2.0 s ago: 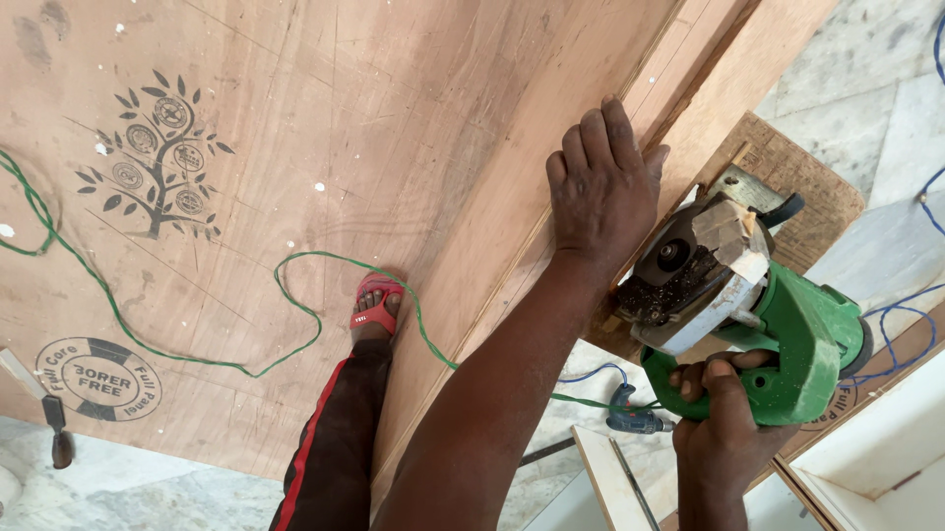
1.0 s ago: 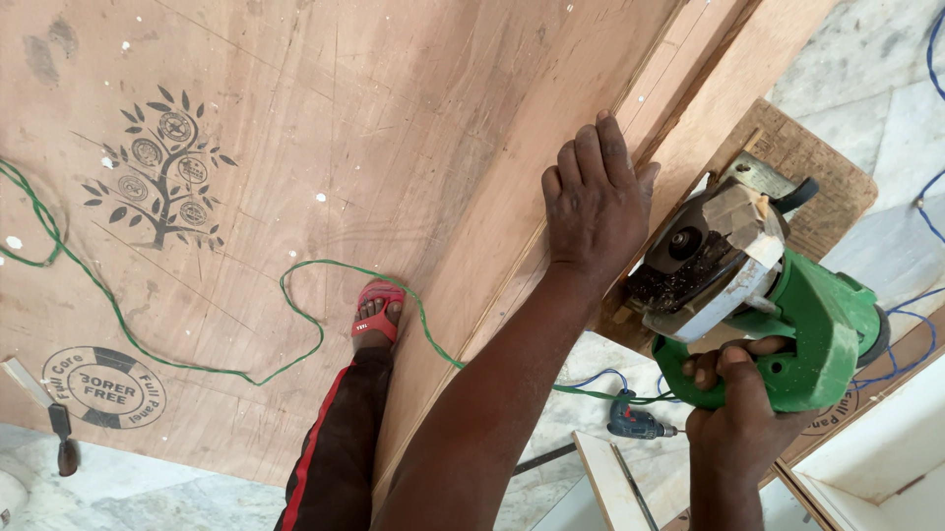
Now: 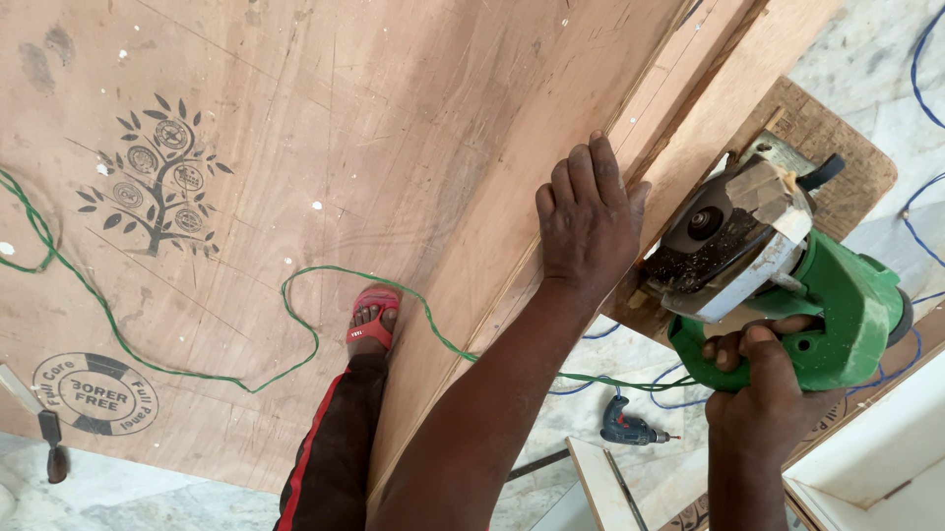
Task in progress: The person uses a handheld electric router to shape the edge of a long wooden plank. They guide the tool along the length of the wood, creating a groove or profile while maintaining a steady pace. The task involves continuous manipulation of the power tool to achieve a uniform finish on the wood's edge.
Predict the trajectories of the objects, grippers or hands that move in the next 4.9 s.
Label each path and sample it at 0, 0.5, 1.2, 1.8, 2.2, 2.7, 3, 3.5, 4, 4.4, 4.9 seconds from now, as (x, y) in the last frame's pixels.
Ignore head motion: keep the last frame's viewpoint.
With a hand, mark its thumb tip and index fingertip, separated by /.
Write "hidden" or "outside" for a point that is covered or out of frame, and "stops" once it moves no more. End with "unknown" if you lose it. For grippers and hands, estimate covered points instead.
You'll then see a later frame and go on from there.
green power saw with wooden base plate: (777, 267) (789, 251) (806, 235) (816, 229) (820, 220) (846, 196) (859, 184) (882, 156) (909, 123) (938, 93) outside
left hand: (644, 189)/(593, 134) (645, 189)/(594, 135) (643, 190)/(594, 133) (679, 162)/(617, 109) (724, 79)/(659, 37) stops
right hand: (754, 339)/(779, 330) (772, 323)/(791, 314) (786, 305)/(812, 296) (800, 296)/(822, 286) (806, 290)/(830, 275) (819, 270)/(852, 253) (831, 260)/(862, 241) (856, 234)/(890, 214) (882, 205)/(910, 191) (912, 177)/(941, 159) (941, 145)/outside

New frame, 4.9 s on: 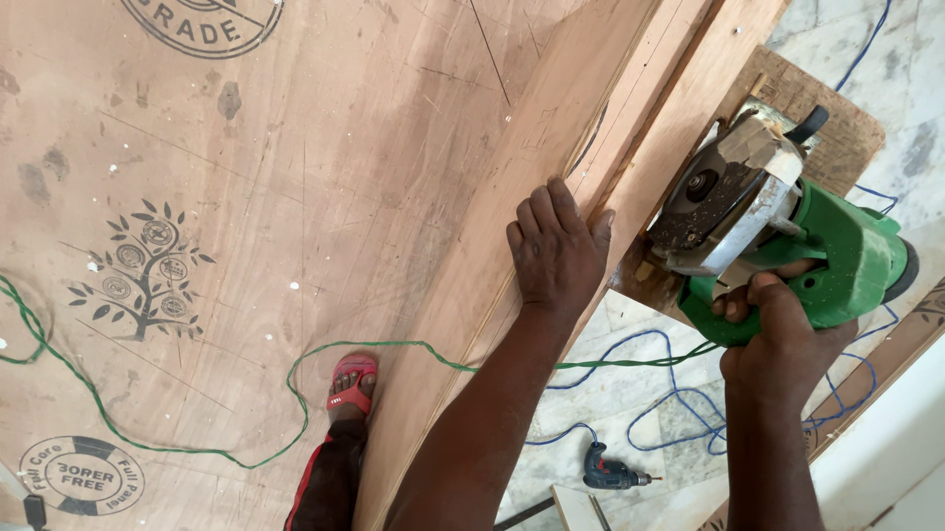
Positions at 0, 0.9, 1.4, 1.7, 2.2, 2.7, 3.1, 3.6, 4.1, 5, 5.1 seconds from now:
green power saw with wooden base plate: (769, 224) (796, 189) (821, 169) (827, 157) (847, 133) (861, 112) (877, 95) (892, 69) (907, 48) (934, 15) outside
right hand: (763, 285)/(785, 268) (791, 251)/(809, 237) (812, 230)/(832, 214) (818, 220)/(842, 203) (838, 195)/(861, 176) (854, 174)/(875, 157) (867, 155)/(890, 139) (881, 133)/(907, 114) (897, 115)/(919, 103) (925, 77)/outside (940, 68)/outside

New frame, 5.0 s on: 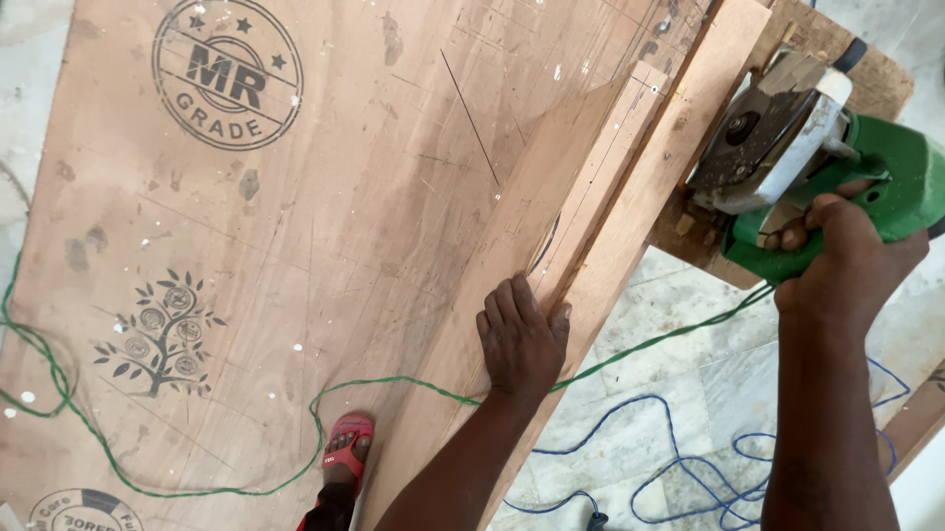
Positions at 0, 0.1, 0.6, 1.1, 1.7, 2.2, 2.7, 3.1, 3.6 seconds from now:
green power saw with wooden base plate: (820, 159) (827, 158) (882, 377) outside outside outside outside outside outside
green twisted power cord: (314, 401) (314, 401) (314, 401) (314, 401) (282, 511) (291, 501) (251, 530) outside outside
left hand: (567, 308)/(519, 273) (566, 308)/(518, 273) (566, 311)/(519, 278) outside outside outside outside outside outside
right hand: (821, 208)/(838, 199) (830, 203)/(852, 187) outside outside outside outside outside outside outside

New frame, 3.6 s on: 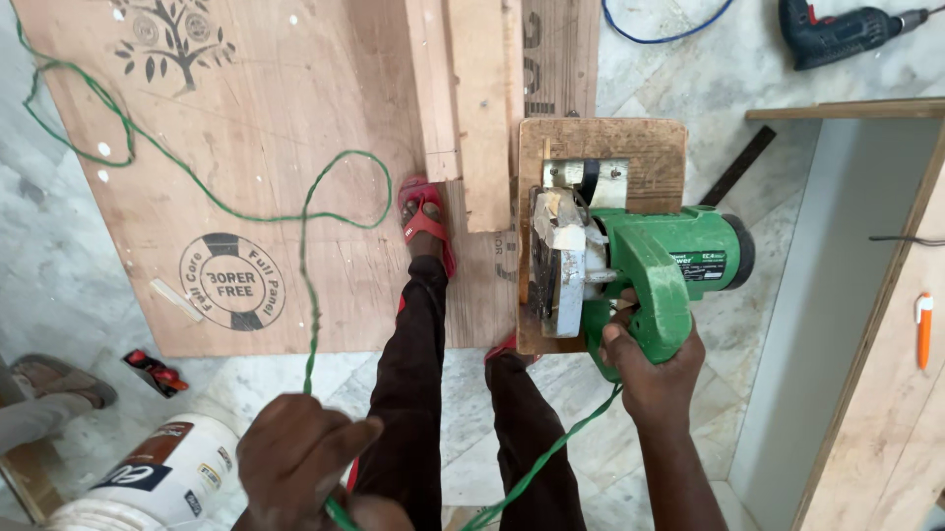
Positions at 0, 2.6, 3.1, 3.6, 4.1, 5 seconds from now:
green power saw with wooden base plate: (620, 258) (591, 215) (586, 188) (571, 146) (569, 111) (569, 19)
green twisted power cord: (307, 207) (361, 134) (314, 114) stops
left hand: (390, 490)/(359, 419) (468, 46)/(460, 23) (465, 40)/outside (461, 49)/outside (454, 52)/outside (451, 51)/outside
right hand: (611, 330)/(629, 297) (588, 280)/(607, 263) (586, 254)/(604, 241) (577, 214)/(600, 185) (579, 175)/(595, 175) (591, 87)/(604, 75)

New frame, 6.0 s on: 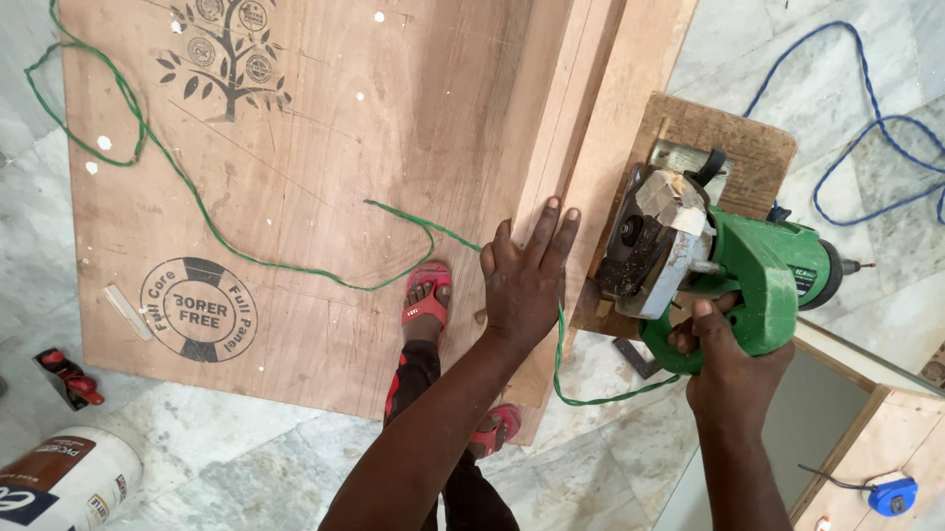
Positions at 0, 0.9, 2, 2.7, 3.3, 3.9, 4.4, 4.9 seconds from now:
green power saw with wooden base plate: (704, 248) (726, 199) (758, 120) (772, 70) (791, 29) outside outside outside
green twisted power cord: (369, 204) (371, 194) (360, 193) (369, 170) (367, 168) outside outside outside
left hand: (555, 262)/(574, 210) (557, 258)/(574, 207) (543, 257)/(572, 205) (548, 261)/(570, 198) (532, 256)/(571, 199) outside outside outside
right hand: (701, 305)/(718, 302) (723, 259)/(740, 255) (751, 179)/(765, 178) (768, 136)/(784, 136) (786, 94)/(801, 96) (801, 57)/(821, 60) (812, 23)/(833, 24) (828, 1)/(844, 1)

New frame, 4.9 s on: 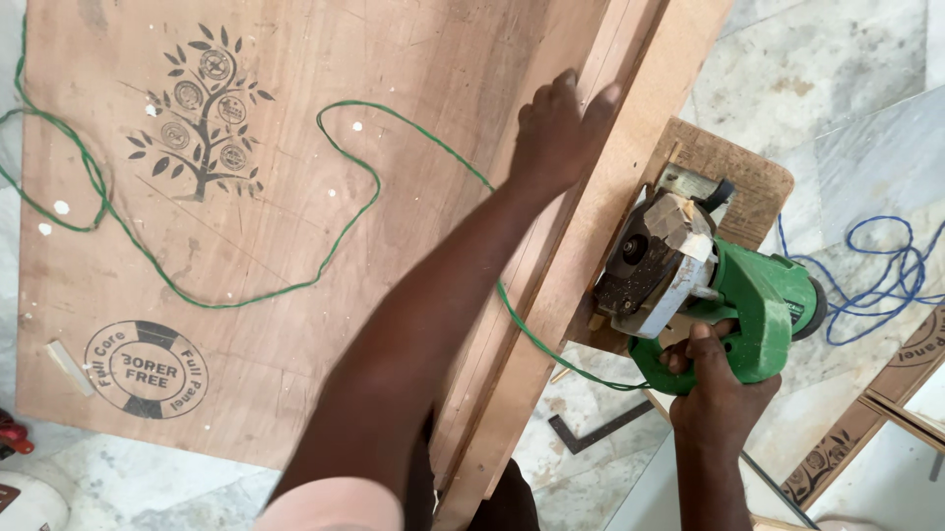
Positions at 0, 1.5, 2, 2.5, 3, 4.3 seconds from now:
green power saw with wooden base plate: (704, 271) (754, 190) (770, 162) (784, 135) (803, 99) (849, 22)
left hand: (609, 89)/(564, 75) (647, 78)/(584, 39) (646, 78)/(584, 39) (647, 76)/(586, 36) stops
right hand: (699, 329)/(710, 331) (751, 245)/(765, 248) (766, 220)/(779, 219) (781, 193)/(792, 192) (802, 161)/(817, 158) (846, 82)/(864, 80)

